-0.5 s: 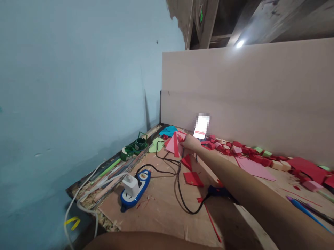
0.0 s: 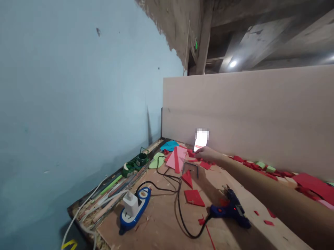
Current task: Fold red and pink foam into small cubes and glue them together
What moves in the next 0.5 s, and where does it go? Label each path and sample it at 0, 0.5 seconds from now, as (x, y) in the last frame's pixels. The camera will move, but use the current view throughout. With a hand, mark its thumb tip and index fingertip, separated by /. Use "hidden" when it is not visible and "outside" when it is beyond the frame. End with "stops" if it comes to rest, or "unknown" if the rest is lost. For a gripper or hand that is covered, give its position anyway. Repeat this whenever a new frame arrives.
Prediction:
flat red foam piece: (198, 151) (264, 197)
right hand: (193, 157)/(194, 156) (279, 198)/(259, 193)

